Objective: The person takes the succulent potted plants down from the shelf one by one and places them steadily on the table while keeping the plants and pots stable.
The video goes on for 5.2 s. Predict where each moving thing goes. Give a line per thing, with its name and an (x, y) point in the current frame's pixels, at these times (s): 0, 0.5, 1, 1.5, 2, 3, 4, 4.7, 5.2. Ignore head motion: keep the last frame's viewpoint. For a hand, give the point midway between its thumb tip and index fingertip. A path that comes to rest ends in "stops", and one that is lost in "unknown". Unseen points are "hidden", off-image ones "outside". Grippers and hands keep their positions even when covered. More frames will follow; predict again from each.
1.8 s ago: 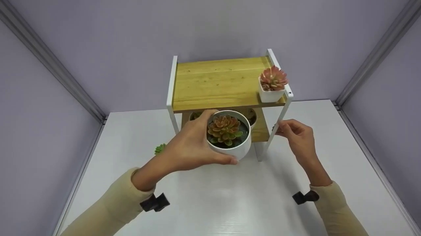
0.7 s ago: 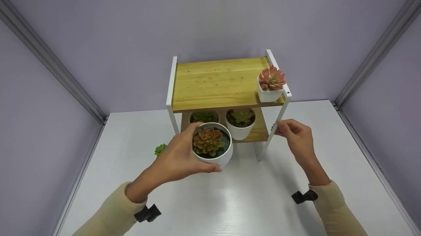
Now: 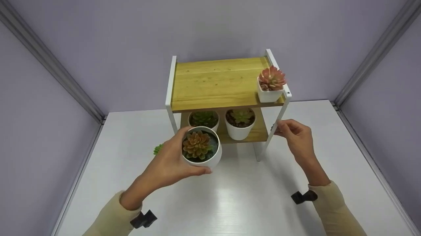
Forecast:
orange-green succulent in round white pot: (201, 148) (192, 149) (184, 153) (177, 156) (171, 156) (163, 165) (161, 170) (161, 175) (161, 176)
left hand: (206, 147) (197, 149) (188, 152) (181, 154) (174, 155) (168, 163) (163, 167) (163, 173) (163, 174)

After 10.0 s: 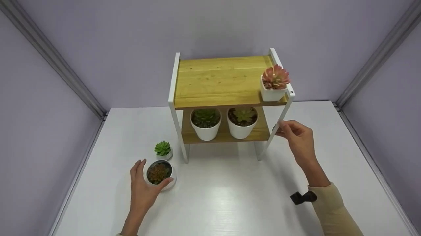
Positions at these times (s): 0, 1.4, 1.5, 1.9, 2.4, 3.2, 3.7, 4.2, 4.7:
left hand: (160, 167) (166, 158) (167, 157) (169, 156) (175, 151) (178, 140) (178, 131) (180, 128) (181, 127)
right hand: (277, 123) (284, 122) (284, 122) (286, 121) (293, 120) (299, 114) (296, 107) (294, 95) (288, 90)

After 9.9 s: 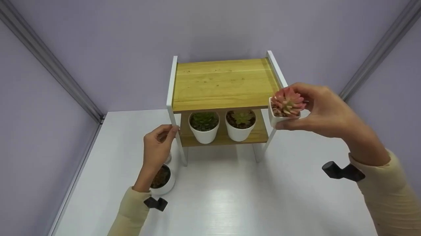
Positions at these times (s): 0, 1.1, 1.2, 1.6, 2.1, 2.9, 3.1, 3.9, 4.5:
pink succulent in square white pot: (285, 108) (292, 128) (292, 129) (291, 136) (288, 142) (288, 148) (290, 148) (297, 143) (297, 140)
right hand: (276, 114) (282, 133) (283, 134) (282, 139) (278, 145) (280, 152) (281, 151) (289, 145) (289, 141)

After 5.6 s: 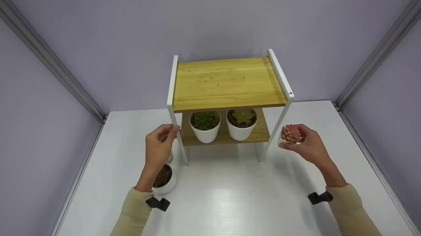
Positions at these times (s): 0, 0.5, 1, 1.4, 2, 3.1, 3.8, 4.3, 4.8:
pink succulent in square white pot: (290, 136) (289, 137) (285, 140) (282, 141) (280, 141) (277, 144) stops
right hand: (283, 136) (283, 136) (280, 139) (277, 140) stops

